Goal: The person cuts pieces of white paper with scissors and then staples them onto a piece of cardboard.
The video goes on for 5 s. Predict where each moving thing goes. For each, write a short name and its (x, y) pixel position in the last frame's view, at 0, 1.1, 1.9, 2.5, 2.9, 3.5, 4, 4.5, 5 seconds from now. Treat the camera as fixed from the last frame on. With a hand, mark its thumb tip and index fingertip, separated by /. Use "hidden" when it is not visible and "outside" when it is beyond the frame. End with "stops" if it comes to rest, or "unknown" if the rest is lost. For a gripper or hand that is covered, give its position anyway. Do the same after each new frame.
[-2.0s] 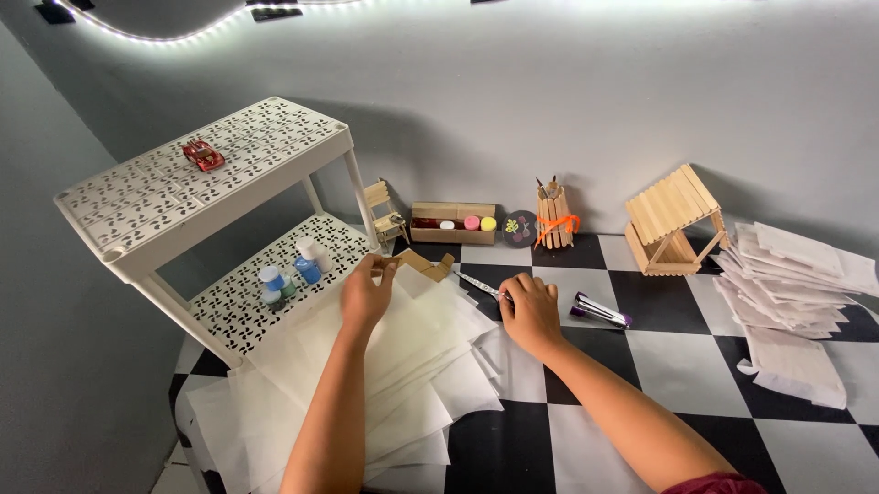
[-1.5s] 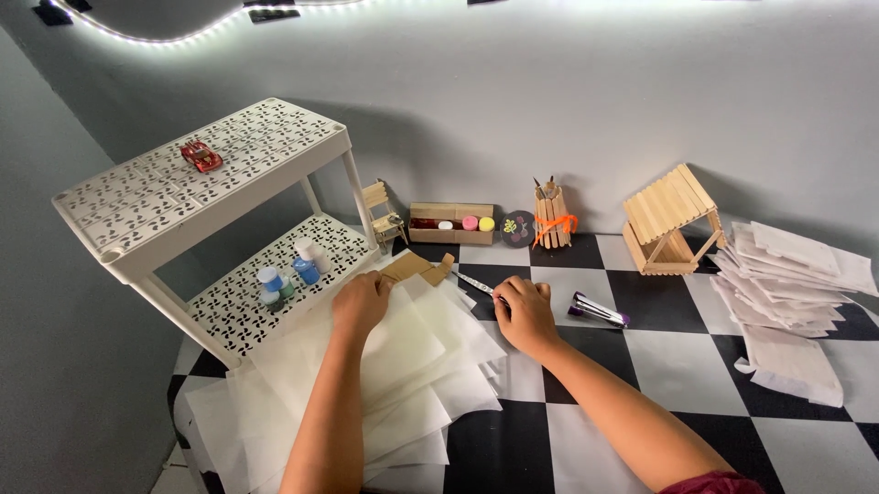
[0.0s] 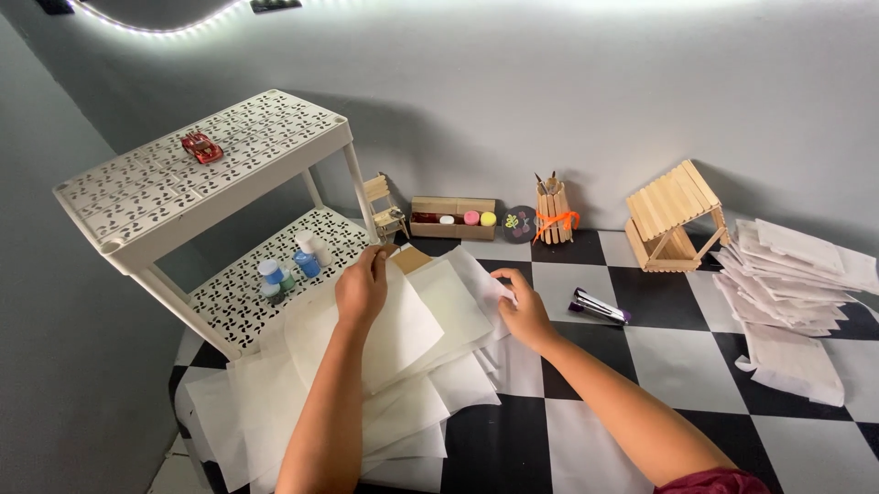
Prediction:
white paper sheet: hidden hidden hidden hidden hidden (437, 329) (422, 320) (416, 320) (480, 313)
left hand: (383, 255)/(383, 253) (397, 260)/(383, 266) (366, 292)/(363, 297) (395, 278)/(398, 267) (449, 391)/(445, 334) (400, 343)/(409, 318) (427, 352)/(427, 324) (358, 322)/(370, 297) (375, 320)/(390, 299)
right hand: (502, 298)/(492, 272) (483, 308)/(491, 270) (497, 313)/(496, 301) (472, 319)/(465, 314) (487, 317)/(491, 318) (480, 316)/(469, 288) (473, 311)/(459, 283) (498, 297)/(486, 285) (570, 268)/(567, 272)

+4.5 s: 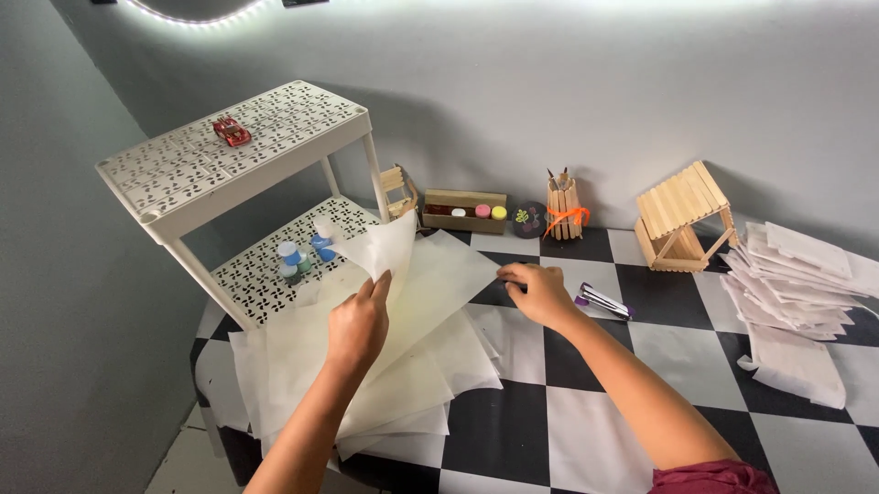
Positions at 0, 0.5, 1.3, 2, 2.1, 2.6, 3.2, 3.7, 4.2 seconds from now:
white paper sheet: hidden hidden (462, 312) (497, 309) (521, 326) (566, 325) (555, 300) (452, 241) (415, 210)
white paper sheet: (433, 291) (493, 290) (517, 261) (517, 261) (517, 261) (517, 261) (517, 261) (541, 279) (535, 260)
left hand: (373, 302)/(386, 279) (389, 301)/(404, 282) (449, 367)/(435, 308) (395, 330)/(421, 293) (402, 336)/(430, 299) (470, 353)/(465, 337) (522, 317)/(543, 277) (427, 260)/(424, 222) (392, 250)/(386, 204)
right hand: (509, 286)/(497, 274) (581, 261)/(578, 265) (484, 321)/(480, 287) (584, 286)/(550, 267) (605, 281)/(563, 274) (634, 253)/(596, 250) (606, 232)/(590, 210) (558, 312)/(559, 275) (584, 245)/(579, 230)

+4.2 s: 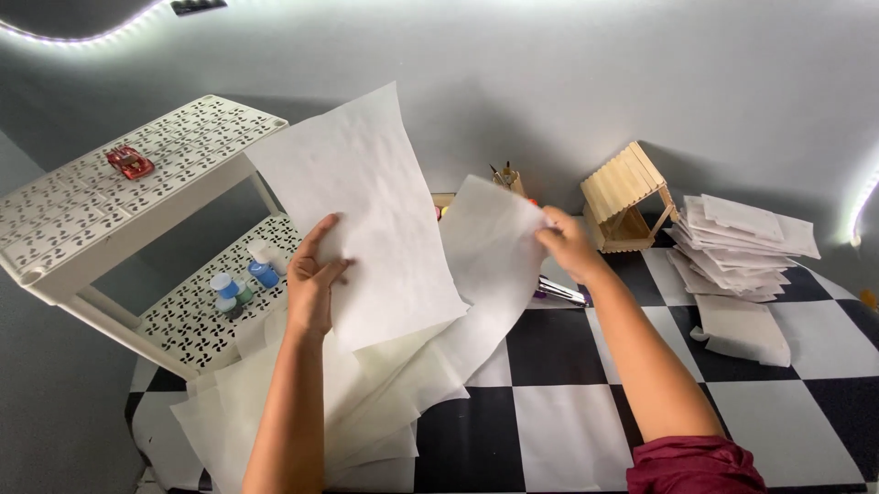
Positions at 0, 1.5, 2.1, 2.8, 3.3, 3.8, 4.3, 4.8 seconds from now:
black-handled scissors: hidden (467, 279) (499, 289) (538, 279) (539, 298) (530, 302) stops
white paper sheet: (363, 220) (382, 257) (417, 273) (419, 286) (427, 294) (434, 299) stops
left hand: (343, 265)/(330, 217) (353, 267)/(363, 219) (397, 289)/(402, 245) (393, 294)/(394, 249) (401, 297)/(405, 251) (407, 299)/(414, 256) stops
right hand: (540, 232)/(533, 219) (486, 274)/(477, 263) (525, 299)/(506, 273) (561, 294)/(550, 277) (552, 326)/(531, 308) (548, 327)/(521, 309) stops

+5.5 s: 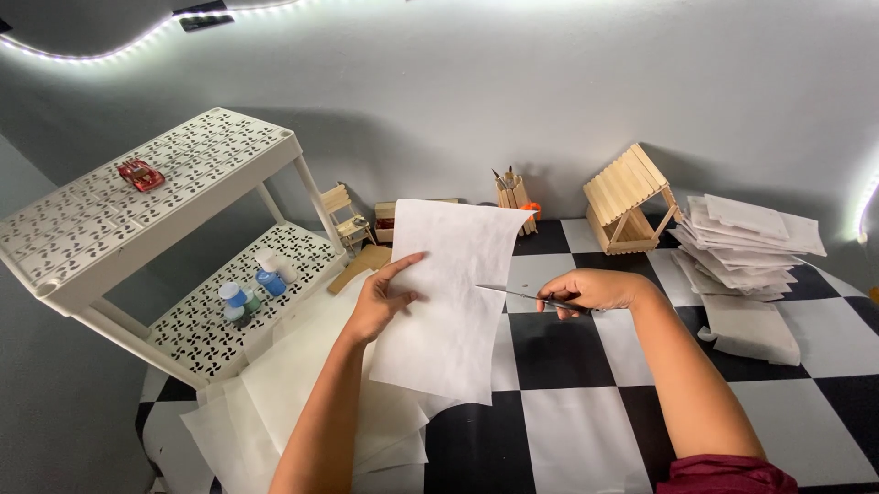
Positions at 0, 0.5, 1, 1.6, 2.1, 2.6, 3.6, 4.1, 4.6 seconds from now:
black-handled scissors: (538, 298) (530, 301) (529, 302) (531, 302) (531, 301) (528, 303) (524, 306) (523, 307) (516, 312)
white paper sheet: (445, 298) (457, 305) (467, 310) (470, 303) (469, 303) (478, 308) (476, 316) (475, 317) (489, 325)
left hand: (421, 302)/(426, 255) (432, 306)/(438, 260) (441, 310)/(449, 264) (441, 311)/(447, 263) (441, 310)/(446, 262) (448, 314)/(457, 266) (449, 312)/(457, 270) (450, 314)/(458, 271) (461, 320)/(470, 276)
right hand: (554, 320)/(532, 304) (550, 323)/(527, 308) (546, 322)/(524, 311) (550, 324)/(527, 310) (548, 324)/(528, 312) (545, 328)/(544, 322) (542, 329)/(524, 317) (539, 330)/(522, 317) (527, 335)/(511, 324)

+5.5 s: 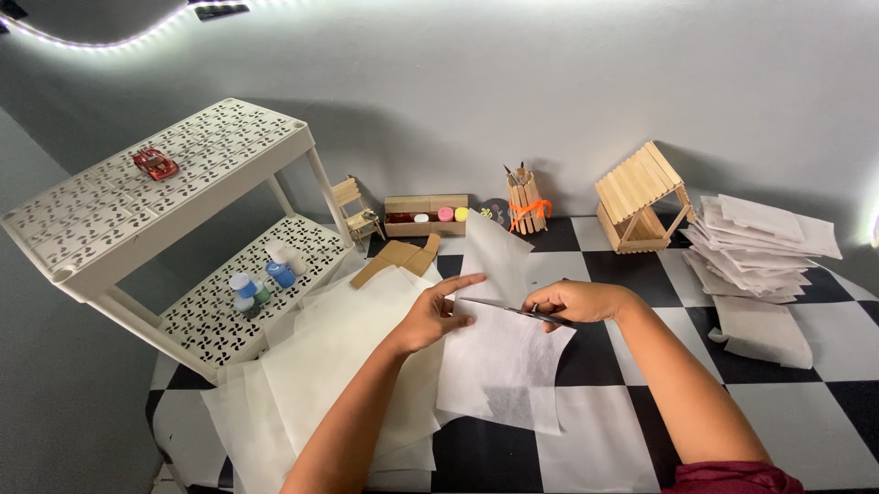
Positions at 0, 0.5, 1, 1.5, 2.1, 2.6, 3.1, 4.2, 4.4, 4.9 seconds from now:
black-handled scissors: (522, 313) (517, 313) (544, 287) (526, 252) (507, 286) (475, 276) stops
white paper sheet: (500, 327) (499, 330) (482, 317) (453, 296) (409, 257) (299, 289) (287, 313) (342, 328) (314, 320) (308, 338)
white paper sheet: hidden hidden hidden hidden hidden (374, 349) (408, 328) (490, 293) stops
left hand: (471, 320)/(482, 276) (475, 323)/(485, 278) (450, 301)/(450, 267) (426, 278)/(424, 259) (367, 228)/(363, 221) (231, 284)/(228, 278) (222, 316)/(215, 311) (295, 336)/(300, 311) (261, 323)/(259, 302) (323, 391)/(324, 358)
right hand: (536, 335)/(523, 326) (535, 336)/(522, 326) (549, 311)/(537, 300) (535, 280)/(533, 254) (527, 296)/(526, 281) (457, 332)/(443, 317) (492, 278)/(484, 279) (527, 261)/(539, 227) stops

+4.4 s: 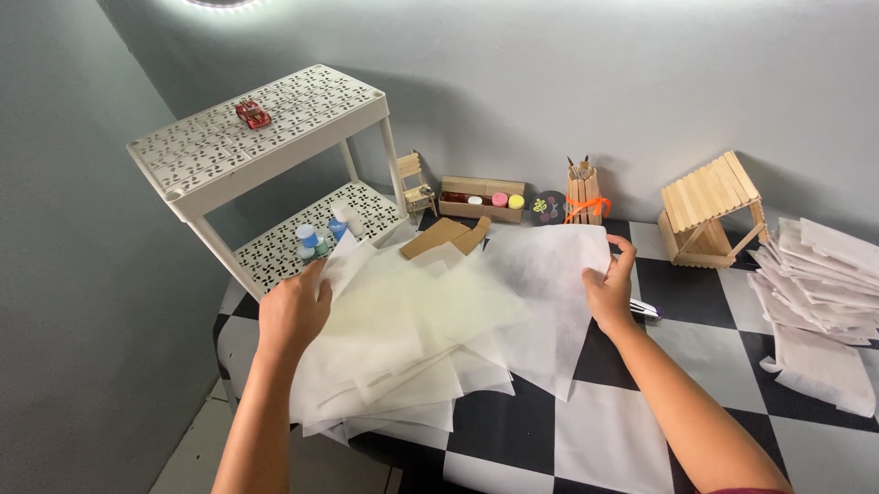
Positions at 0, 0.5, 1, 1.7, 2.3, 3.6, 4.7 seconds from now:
black-handled scissors: (553, 280) (553, 280) (553, 280) (553, 280) (553, 280) (553, 280) (630, 264)
white paper sheet: (368, 295) (361, 311) (382, 285) (392, 294) (365, 287) hidden hidden
white paper sheet: (544, 299) (538, 299) (542, 302) (525, 299) (547, 298) (477, 230) (494, 256)
left hand: (322, 289)/(322, 269) (369, 363)/(373, 332) (400, 320)/(401, 300) (394, 318)/(392, 302) (387, 345)/(380, 322) (441, 242)/(432, 211) (451, 256)/(450, 227)
right hand: (587, 274)/(607, 240) (586, 274)/(603, 241) (586, 276)/(602, 245) (585, 278)/(600, 244) (583, 274)/(603, 234) (593, 288)/(600, 290) (646, 308)/(626, 291)

